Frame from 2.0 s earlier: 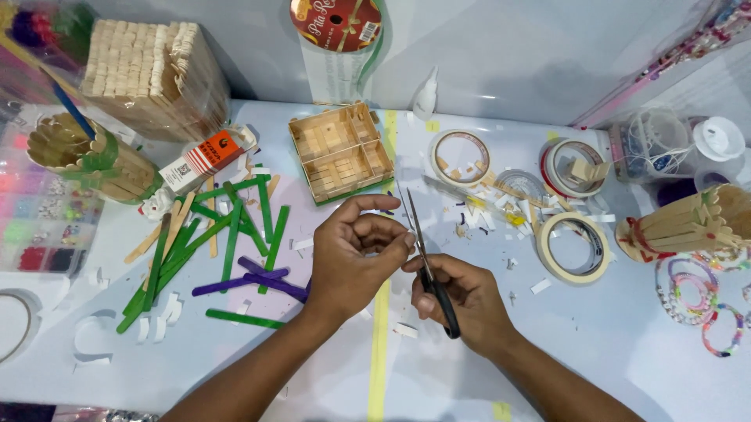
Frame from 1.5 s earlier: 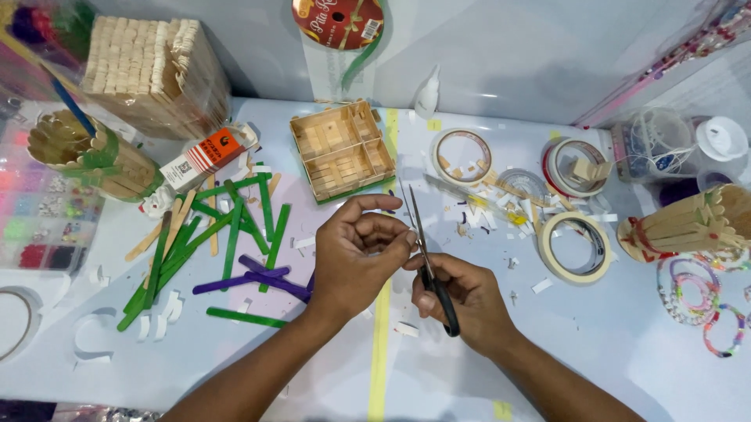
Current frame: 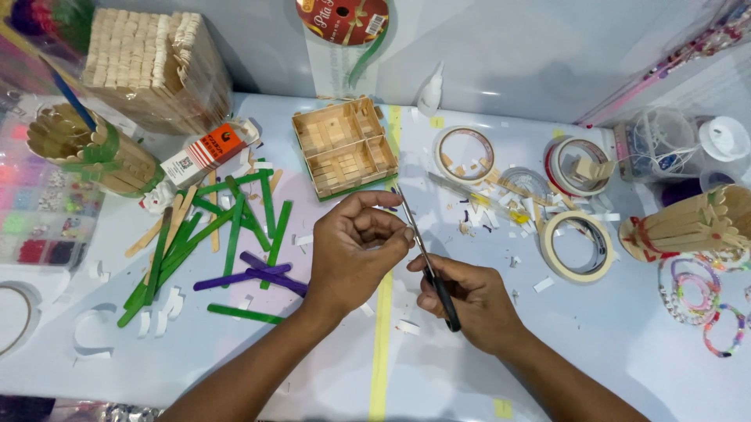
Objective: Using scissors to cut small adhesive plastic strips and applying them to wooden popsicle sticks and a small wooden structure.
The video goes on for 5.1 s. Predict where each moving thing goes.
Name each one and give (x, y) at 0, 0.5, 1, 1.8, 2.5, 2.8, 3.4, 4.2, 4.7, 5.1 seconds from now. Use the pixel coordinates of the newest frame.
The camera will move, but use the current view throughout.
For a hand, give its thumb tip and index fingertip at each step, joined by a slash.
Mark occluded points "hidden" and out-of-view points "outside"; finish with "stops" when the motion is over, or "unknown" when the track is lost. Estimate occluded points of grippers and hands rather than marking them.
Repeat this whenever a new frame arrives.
left hand: (409, 233)/(402, 205) (408, 233)/(382, 205) (410, 232)/(414, 232) (409, 235)/(413, 242) (414, 230)/(421, 204) (413, 239)/(424, 238) (412, 242)/(424, 242) (414, 239)/(426, 226) (412, 228)/(413, 230) (403, 238)/(412, 239)
right hand: (418, 299)/(411, 271) (418, 298)/(410, 269) (415, 294)/(410, 255) (420, 298)/(409, 259) (432, 300)/(412, 266) (433, 311)/(410, 272) (430, 312)/(407, 278) (424, 306)/(412, 269) (415, 297)/(414, 253) (415, 298)/(409, 256)

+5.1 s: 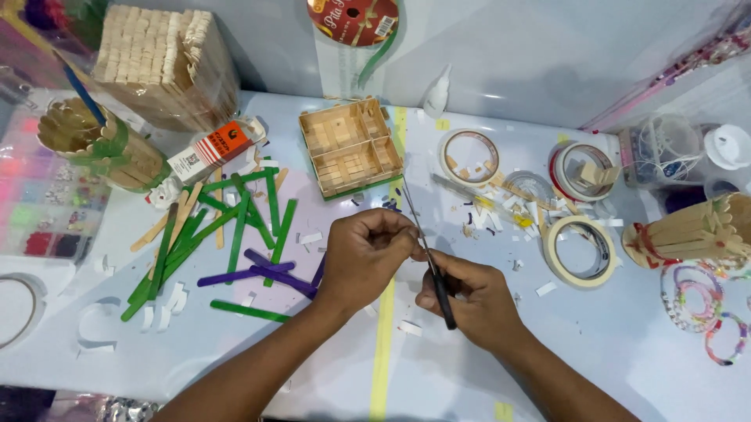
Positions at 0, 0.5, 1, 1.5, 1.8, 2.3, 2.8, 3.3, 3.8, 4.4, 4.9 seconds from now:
black-handled scissors: (427, 254) (429, 257) (428, 255) (428, 254) (428, 247) (487, 232) (503, 232) (486, 234) (494, 236) (511, 242) (500, 236)
tiny purple piece with white adhesive backing: (419, 238) (419, 239) (418, 239) (417, 238) (420, 235) (431, 242) (456, 254) (449, 261) (453, 250) (407, 261) (450, 251)
left hand: (409, 239)/(417, 240) (412, 239)/(416, 244) (410, 241)/(416, 241) (411, 236)/(416, 240) (416, 233)/(418, 240) (425, 238)/(430, 235) (455, 259)/(456, 261) (446, 259)/(447, 265) (454, 260)/(452, 254) (413, 266)/(407, 271) (449, 257)/(449, 252)
right hand: (418, 299)/(414, 257) (421, 301)/(413, 258) (419, 298)/(410, 257) (418, 297)/(414, 253) (421, 291)/(415, 252) (448, 269)/(459, 231) (459, 263)/(476, 236) (445, 270)/(466, 239) (454, 263)/(477, 234) (466, 273)/(488, 238) (457, 267)/(480, 233)

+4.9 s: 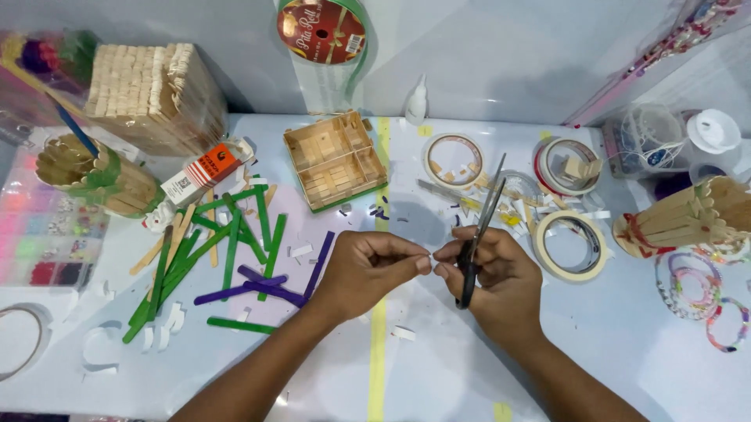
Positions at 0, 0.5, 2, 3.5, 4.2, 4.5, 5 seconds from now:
black-handled scissors: (478, 237) (475, 232) (415, 263) (415, 262) stops
tiny purple piece with white adhesive backing: (429, 256) (438, 267) (403, 231) (405, 243) stops
left hand: (429, 261)/(429, 257) (432, 270)/(436, 258) (395, 231)/(400, 236) (401, 242)/(403, 249) (398, 243)/(403, 251) (396, 245)/(402, 250) (401, 239)/(405, 243)
right hand: (438, 270)/(458, 236) (442, 262)/(454, 234) (400, 295)/(396, 269) (400, 296)/(395, 266) (402, 296)/(399, 274) (403, 297)/(399, 273) (403, 296)/(399, 266)

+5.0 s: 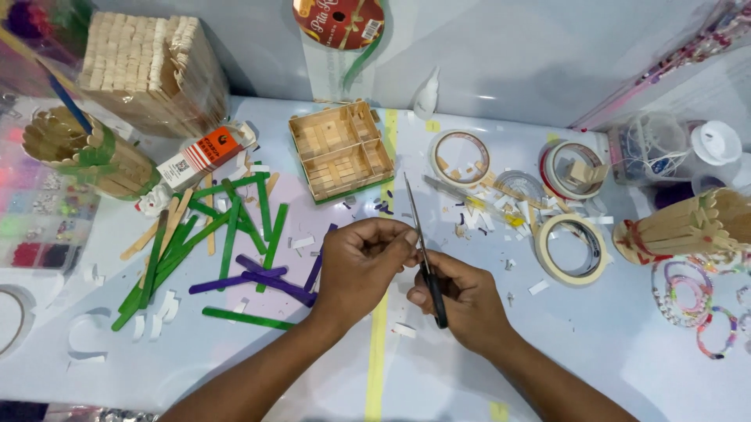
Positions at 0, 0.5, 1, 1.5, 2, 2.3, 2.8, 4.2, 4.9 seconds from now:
left hand: (413, 235)/(416, 239) (410, 241)/(414, 246) (406, 246)/(412, 250) (405, 247)/(412, 251) (401, 248)/(409, 248) (410, 238)/(416, 247) (406, 245)/(411, 253) stops
right hand: (410, 293)/(406, 262) (411, 296)/(404, 268) (411, 302)/(403, 268) (412, 306)/(405, 271) (413, 308)/(407, 277) (415, 301)/(408, 264) (415, 308)/(405, 273) stops

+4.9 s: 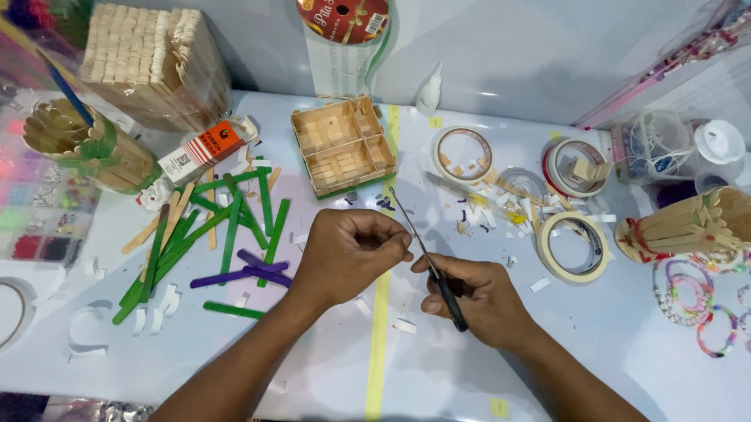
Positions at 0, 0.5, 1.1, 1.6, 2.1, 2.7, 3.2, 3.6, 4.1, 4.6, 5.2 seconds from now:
black-handled scissors: (427, 258) (428, 258) (440, 250) (425, 266) (419, 282) stops
tiny purple piece with white adhesive backing: (411, 239) (410, 238) (402, 231) (397, 217) (433, 248) (404, 223) (404, 187) (389, 198) hidden hidden hidden
tiny purple piece with white adhesive backing: (351, 198) (351, 198) (351, 198) (351, 198) (351, 198) (351, 198) (351, 198) (351, 198) (348, 200) (360, 189) (390, 204)
left hand: (407, 239)/(410, 245) (404, 239)/(409, 245) (400, 233)/(403, 233) (392, 220)/(401, 215) (401, 237)/(412, 246) (375, 207)/(383, 215) (329, 173)/(344, 174) (299, 157)/(318, 158) (272, 147)/(293, 147) (295, 156)/(314, 157) (379, 196)/(398, 206)
right hand: (420, 304)/(413, 272) (420, 304)/(413, 272) (430, 292)/(423, 255) (451, 299)/(430, 259) (446, 267)/(428, 245) (415, 223)/(411, 224) (411, 185)/(407, 183) (400, 199)/(388, 193) (357, 207)/(347, 194) (361, 188)/(351, 183) (401, 201)/(395, 203)

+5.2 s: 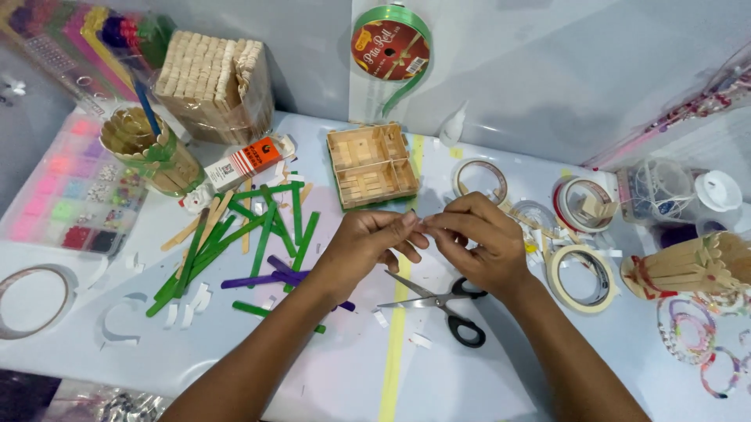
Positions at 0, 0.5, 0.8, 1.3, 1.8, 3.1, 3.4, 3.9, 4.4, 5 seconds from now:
black-handled scissors: (438, 300) (438, 300) (437, 303) (450, 306) (462, 296) (435, 254) stops
tiny purple piece with white adhesive backing: (420, 223) (419, 216) (410, 206) (401, 198) (394, 198) (430, 237) stops
left hand: (415, 214)/(427, 226) (409, 214)/(411, 212) (402, 206)/(405, 202) (391, 198)/(395, 196) (386, 197)/(390, 195) (421, 229)/(422, 238) stops
right hand: (433, 220)/(429, 221) (446, 253)/(439, 235) (470, 338)/(450, 292) (474, 333)/(463, 311) (486, 329)/(463, 295) (436, 296)/(425, 258) (436, 294)/(428, 257) (433, 296)/(425, 259) (435, 295)/(426, 258) (439, 296)/(431, 261)

